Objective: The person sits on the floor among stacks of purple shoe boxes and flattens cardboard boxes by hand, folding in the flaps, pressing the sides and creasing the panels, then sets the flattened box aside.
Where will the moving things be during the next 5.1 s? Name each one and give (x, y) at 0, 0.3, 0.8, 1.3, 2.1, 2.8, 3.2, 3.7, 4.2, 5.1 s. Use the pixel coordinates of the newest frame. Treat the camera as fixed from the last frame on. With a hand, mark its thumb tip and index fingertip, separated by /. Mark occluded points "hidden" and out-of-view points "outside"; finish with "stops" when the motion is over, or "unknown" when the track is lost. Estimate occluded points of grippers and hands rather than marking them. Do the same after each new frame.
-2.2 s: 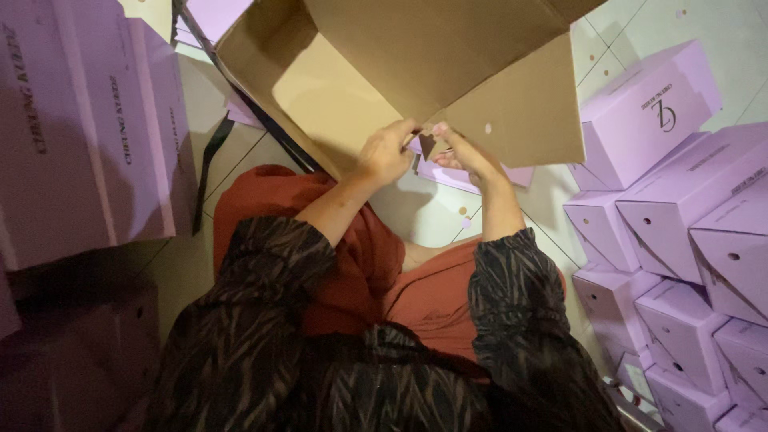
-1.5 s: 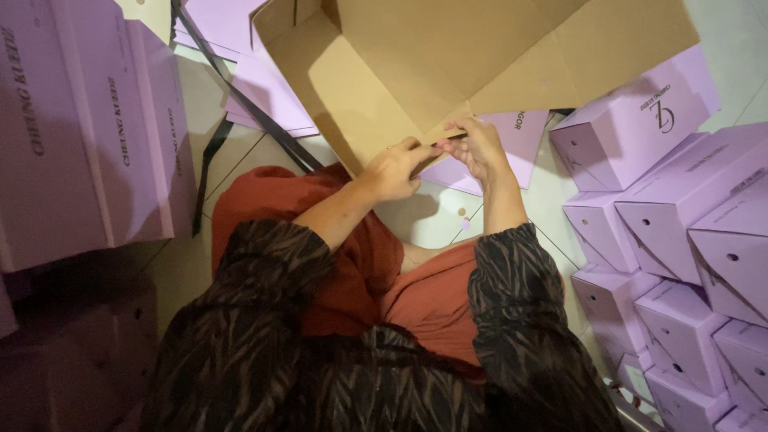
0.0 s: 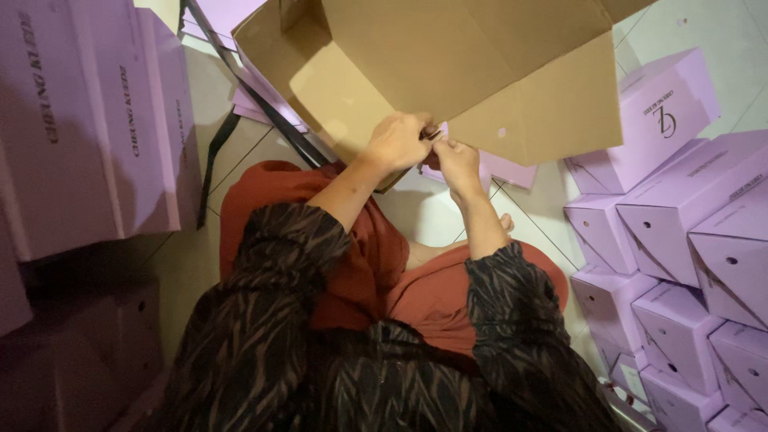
purple cardboard shoe box with brown interior: (414, 66) (407, 68) (407, 70) (400, 77) (399, 76) (404, 79) (404, 79) (410, 80) (409, 77) (447, 69)
left hand: (428, 140)/(429, 129) (427, 134)/(425, 126) (431, 126)/(424, 123) (420, 134)/(412, 139) (422, 134)/(423, 136) (419, 132)/(422, 133) (418, 133)/(419, 137) (426, 137)/(420, 137) (423, 143)/(421, 143) (339, 49)/outside
right hand: (438, 139)/(429, 145) (438, 137)/(433, 140) (433, 141)/(430, 146) (430, 147)/(428, 147) (428, 146)/(425, 146) (425, 140)/(416, 148) (435, 132)/(431, 142) (440, 145)/(434, 142) (437, 142)/(432, 138) (527, 139)/(523, 126)

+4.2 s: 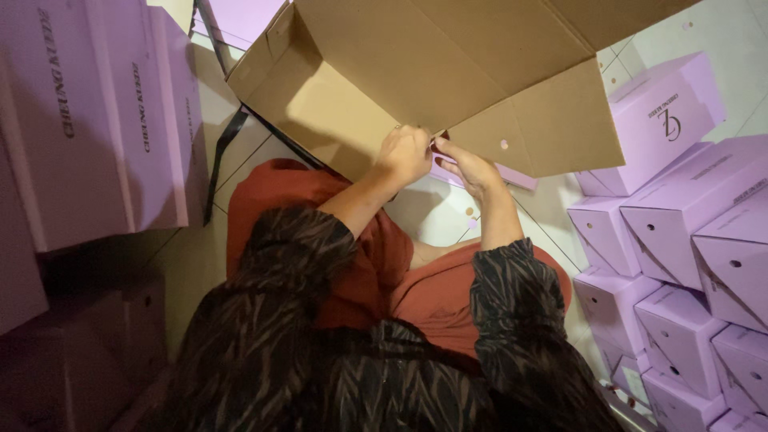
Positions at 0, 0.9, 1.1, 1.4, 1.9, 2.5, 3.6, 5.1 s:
purple cardboard shoe box with brown interior: (414, 78) (452, 70) (466, 72) (466, 67) (464, 81) (466, 70) (457, 76) (459, 70)
left hand: (427, 144)/(426, 144) (345, 50)/outside (367, 70)/(344, 25) (377, 52)/(365, 25) (391, 67)/(384, 43) (376, 55)/(371, 23) (357, 46)/(345, 32) (332, 33)/(324, 9)
right hand: (441, 143)/(436, 139) (531, 141)/(527, 128) (541, 133)/(550, 112) (557, 125)/(567, 116) (547, 101)/(582, 83) (560, 114)/(587, 100) (542, 112)/(545, 104) (561, 118)/(562, 119)

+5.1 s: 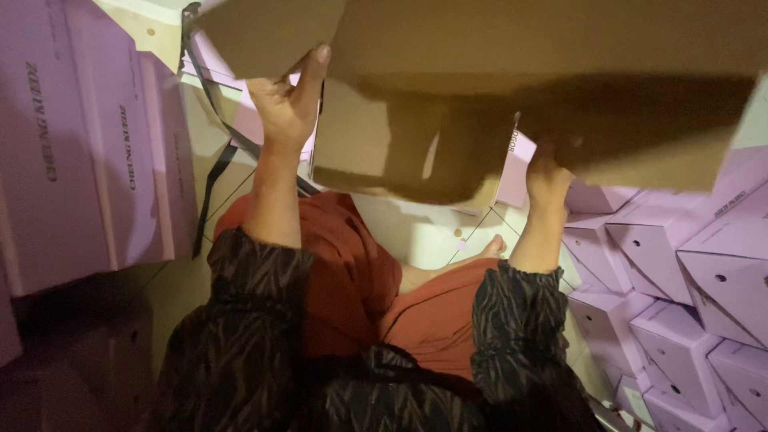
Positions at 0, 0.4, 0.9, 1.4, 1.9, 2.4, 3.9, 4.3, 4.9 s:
purple cardboard shoe box with brown interior: (444, 96) (441, 106) (441, 109) (444, 111) (441, 114) (439, 115) stops
left hand: (319, 66)/(311, 45) (344, 77)/outside (347, 102)/(335, 11) (324, 108)/(369, 48) (361, 122)/(398, 73) (397, 144)/(397, 84) (408, 144)/(401, 90) stops
right hand: (546, 138)/(548, 138) (524, 141)/(552, 118) (545, 165)/(604, 114) (573, 182)/(634, 122) (529, 160)/(541, 123) (499, 172)/(526, 120) (502, 160)/(522, 123) (514, 156)/(523, 123) (534, 130)/(525, 124)

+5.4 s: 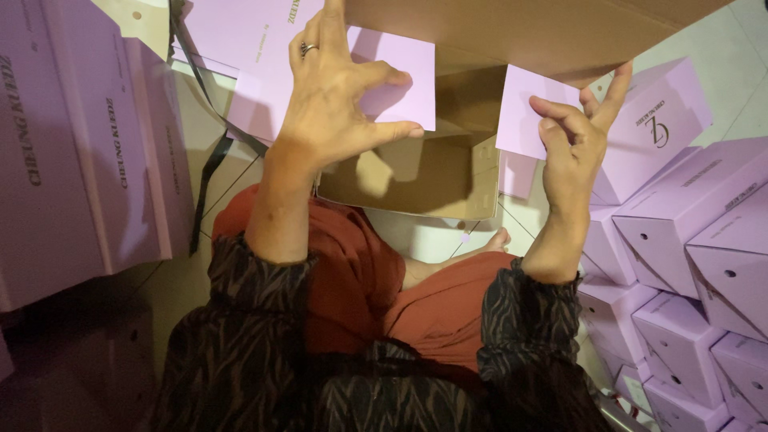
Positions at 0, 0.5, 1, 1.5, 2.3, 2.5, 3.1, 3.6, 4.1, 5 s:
purple cardboard shoe box with brown interior: (442, 108) (443, 108) (441, 120) (443, 120) (435, 131) (436, 127) (434, 126) (435, 125) (436, 131) (457, 141)
left hand: (407, 136)/(400, 80) (415, 133)/outside (399, 79)/(356, 27) (361, 74)/(349, 54) (368, 62)/(358, 45) (371, 49)/(363, 32) (376, 48)/(361, 33) (394, 99)/(383, 43) (361, 124)/(382, 29) (402, 101)/(415, 84)
right hand: (548, 127)/(536, 111) (547, 130)/(651, 70) (599, 108)/(604, 111) (604, 188)/(597, 174) (589, 193)/(560, 91) (567, 190)/(576, 101) (537, 203)/(563, 105) (524, 158)/(558, 92) (541, 135)/(564, 91) (488, 138)/(504, 107)

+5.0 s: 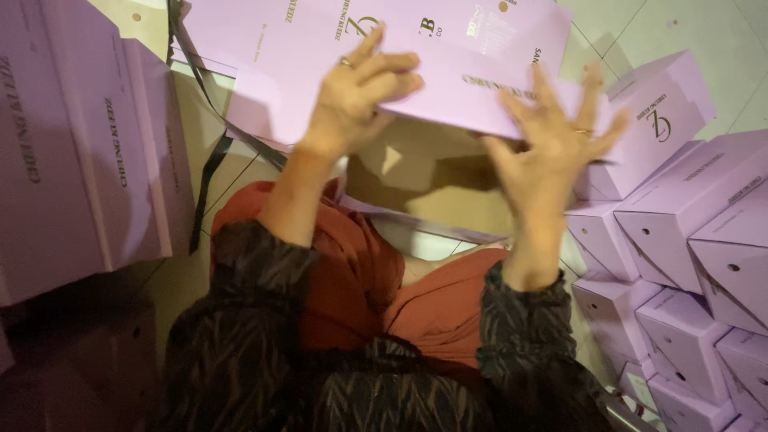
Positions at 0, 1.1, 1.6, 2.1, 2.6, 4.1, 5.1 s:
purple cardboard shoe box with brown interior: (456, 138) (465, 144) (465, 144) (466, 119) (461, 103) (428, 97) (426, 95)
left hand: (401, 98)/(414, 81) (441, 139)/(443, 104) (448, 131)/(448, 106) (435, 123)/(441, 94) (365, 110)/(360, 75) (373, 68)/(328, 40) (348, 56)/(324, 43)
right hand: (487, 134)/(503, 103) (463, 131)/(467, 109) (480, 129)/(475, 114) (566, 126)/(574, 74) (539, 145)/(545, 92) (499, 164)/(505, 127) (519, 133)/(500, 137)

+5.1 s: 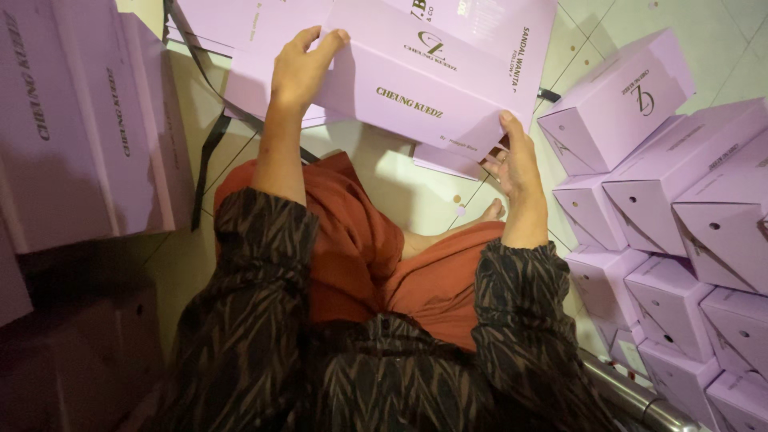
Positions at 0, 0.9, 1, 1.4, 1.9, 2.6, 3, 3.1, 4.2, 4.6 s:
left hand: (341, 38)/(316, 28) (338, 56)/(314, 37) (340, 58)/(314, 39) (338, 57)/(327, 53) (336, 61)/(338, 61) (340, 61)/(320, 49) (336, 45)/(336, 63) (335, 47)/(335, 67) (334, 54)/(317, 51) (332, 33)/(314, 21)
right hand: (509, 115)/(491, 120) (501, 119)/(491, 128) (501, 119)/(492, 128) (497, 122)/(488, 129) (495, 122)/(486, 130) (489, 122)/(503, 89) (485, 115)/(496, 91) (484, 114)/(496, 91) (471, 121)/(489, 94) (496, 102)/(526, 88)

